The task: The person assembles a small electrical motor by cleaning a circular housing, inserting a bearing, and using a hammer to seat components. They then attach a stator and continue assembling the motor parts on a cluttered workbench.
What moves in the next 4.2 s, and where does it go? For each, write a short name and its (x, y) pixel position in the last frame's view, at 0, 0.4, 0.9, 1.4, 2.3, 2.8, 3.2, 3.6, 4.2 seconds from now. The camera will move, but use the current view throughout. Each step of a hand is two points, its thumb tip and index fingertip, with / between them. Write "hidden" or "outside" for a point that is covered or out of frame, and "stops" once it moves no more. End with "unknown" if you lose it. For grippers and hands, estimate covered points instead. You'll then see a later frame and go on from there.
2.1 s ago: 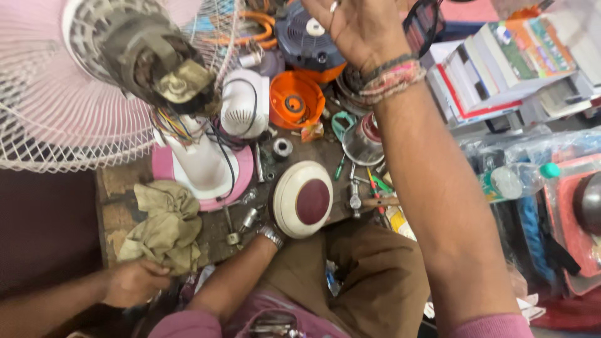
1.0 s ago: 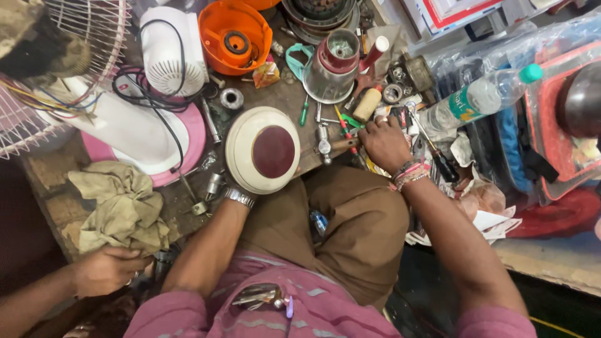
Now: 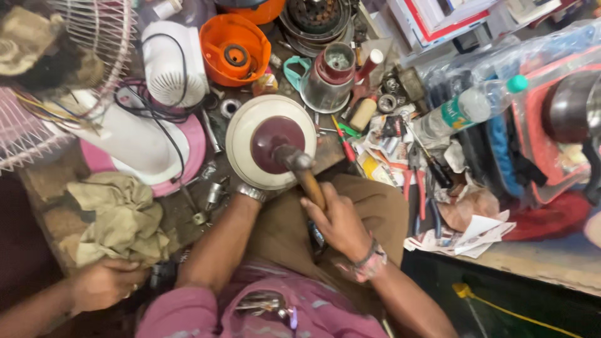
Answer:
wooden-handled ball-peen hammer: (306, 180) (309, 179) (348, 191) (336, 192) (324, 176) (343, 229) (307, 171) (317, 169) (355, 236)
left hand: (268, 132)/(296, 125) (285, 157)/(300, 135) (301, 170)/(300, 139) (291, 159)/(306, 138) (302, 160)/(301, 133) (298, 156)/(299, 133) (298, 157)/(297, 134) (297, 155)/(293, 130) (281, 143)/(294, 133)
right hand: (308, 201)/(320, 192) (309, 202)/(320, 188) (322, 211)/(326, 192) (319, 211)/(320, 195) (326, 206)/(324, 197) (310, 207)/(319, 201) (313, 194)/(322, 189) (320, 191)/(329, 187) (314, 207)/(326, 202)

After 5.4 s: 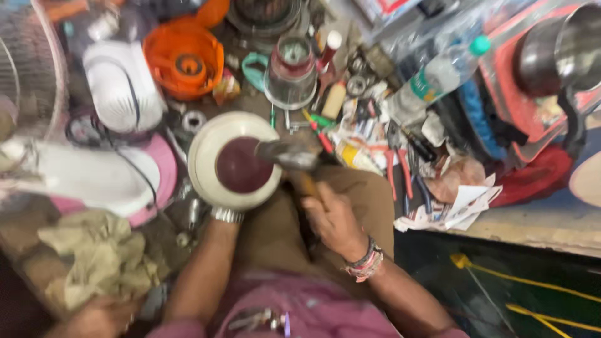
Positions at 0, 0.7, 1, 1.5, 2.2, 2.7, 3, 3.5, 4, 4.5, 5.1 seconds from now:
round maroon and cream motor housing: (236, 161) (273, 155) (273, 147) (270, 143) (260, 151) stops
wooden-handled ball-peen hammer: (300, 176) (400, 162) (413, 159) (409, 150) (407, 156) stops
left hand: (266, 164)/(271, 142) (273, 144)/(272, 119) (276, 137)/(272, 113) (275, 155)/(260, 111) (200, 186)/(197, 176) (205, 186)/(204, 180) (208, 172)/(210, 167) (200, 186)/(199, 188) (202, 188)/(201, 190) (222, 182)/(217, 175) (271, 179)/(270, 173)
right hand: (306, 199)/(310, 199) (397, 177)/(397, 187) (411, 172)/(425, 179) (407, 169)/(423, 154) (314, 173)/(316, 163) (312, 176)/(315, 166) (300, 174)/(301, 165) (269, 200)/(265, 190) (271, 208)/(267, 197) (263, 209)/(258, 192) (283, 177)/(281, 172)

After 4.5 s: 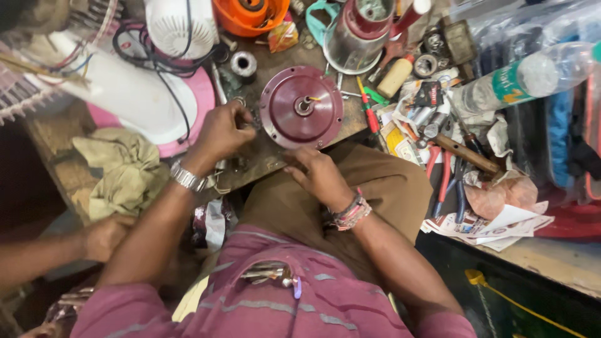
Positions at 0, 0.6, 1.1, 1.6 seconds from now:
left hand: (250, 132)/(245, 124) (303, 140)/(303, 134) (305, 146)/(305, 140) (300, 145)/(298, 137)
right hand: (288, 170)/(286, 151) (315, 141)/(314, 136) (319, 143)/(317, 135) (309, 154)/(309, 138)

